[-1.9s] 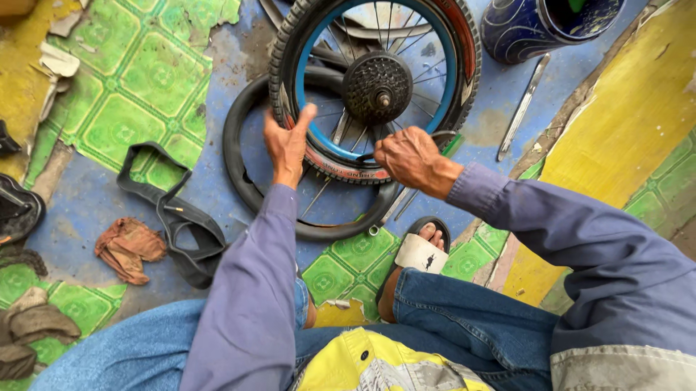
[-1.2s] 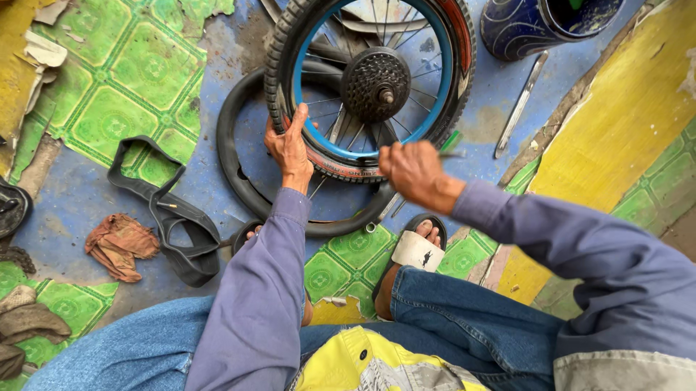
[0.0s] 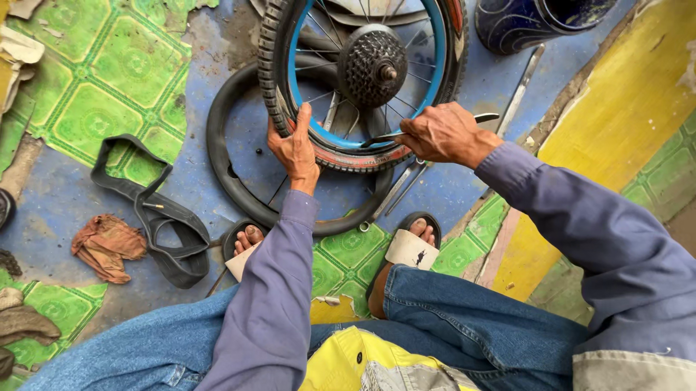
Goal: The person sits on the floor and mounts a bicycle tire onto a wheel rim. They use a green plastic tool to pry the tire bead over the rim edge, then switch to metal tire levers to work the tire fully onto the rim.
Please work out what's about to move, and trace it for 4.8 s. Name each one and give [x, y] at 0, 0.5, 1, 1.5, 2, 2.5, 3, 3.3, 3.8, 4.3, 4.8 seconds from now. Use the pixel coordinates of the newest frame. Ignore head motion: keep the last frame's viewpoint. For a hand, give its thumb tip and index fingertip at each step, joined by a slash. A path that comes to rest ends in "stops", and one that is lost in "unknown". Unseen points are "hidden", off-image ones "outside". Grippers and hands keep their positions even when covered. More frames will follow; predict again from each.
bicycle wheel with blue rim and tire: [367, 60] [365, 68] [368, 76] [369, 76] [366, 75] [365, 76] [363, 71] [365, 73] [366, 76] [366, 74] [379, 72]
curved metal tire lever: [430, 130] [414, 121] [409, 132] [412, 136] [408, 134] [425, 137] [426, 134] [417, 133] [412, 130] [411, 136] [412, 151]
left hand: [304, 106]/[292, 99] [298, 109]/[289, 105] [295, 110]/[287, 107] [331, 142]/[307, 144] [340, 148]/[329, 148] [338, 154]/[332, 153] [338, 148]/[325, 145] [336, 147]/[327, 146] [337, 147]/[329, 146] [336, 147]/[327, 145] [334, 136]/[318, 142]
right hand: [397, 138]/[416, 135] [386, 138]/[406, 130] [385, 146]/[402, 143] [386, 150]/[408, 149] [383, 147]/[400, 146] [400, 148]/[421, 147] [398, 143]/[420, 141] [390, 146]/[411, 143] [383, 147]/[406, 139] [379, 151]/[395, 151] [390, 161]/[393, 155]

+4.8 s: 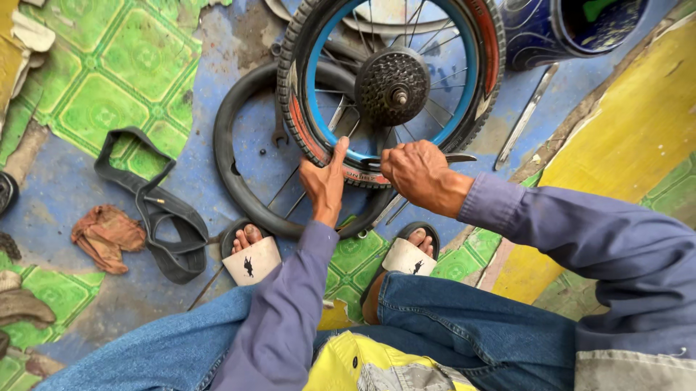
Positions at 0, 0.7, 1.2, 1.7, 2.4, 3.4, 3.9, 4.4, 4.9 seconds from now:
bicycle wheel with blue rim and tire: [390, 78] [398, 92] [397, 92] [399, 92] [406, 93] [419, 109] [416, 106] [414, 100] hidden
curved metal tire lever: [419, 161] [456, 175] [446, 211] [460, 141] [455, 170] [435, 226] [453, 187] [472, 177] [470, 175]
left hand: [341, 140]/[324, 144] [342, 50]/[318, 43] [338, 51]/[320, 47] [348, 47]/[322, 37] [359, 49]/[328, 31] [376, 58]/[355, 34] [372, 63]/[348, 45] [364, 56]/[340, 32] unknown
right hand: [395, 169]/[398, 163] [429, 180]/[430, 182] [432, 207]/[426, 179] [428, 158]/[441, 154] [416, 187]/[424, 183] [418, 214]/[416, 208] [421, 196]/[422, 190] [443, 186]/[441, 184] [437, 182]/[440, 182]

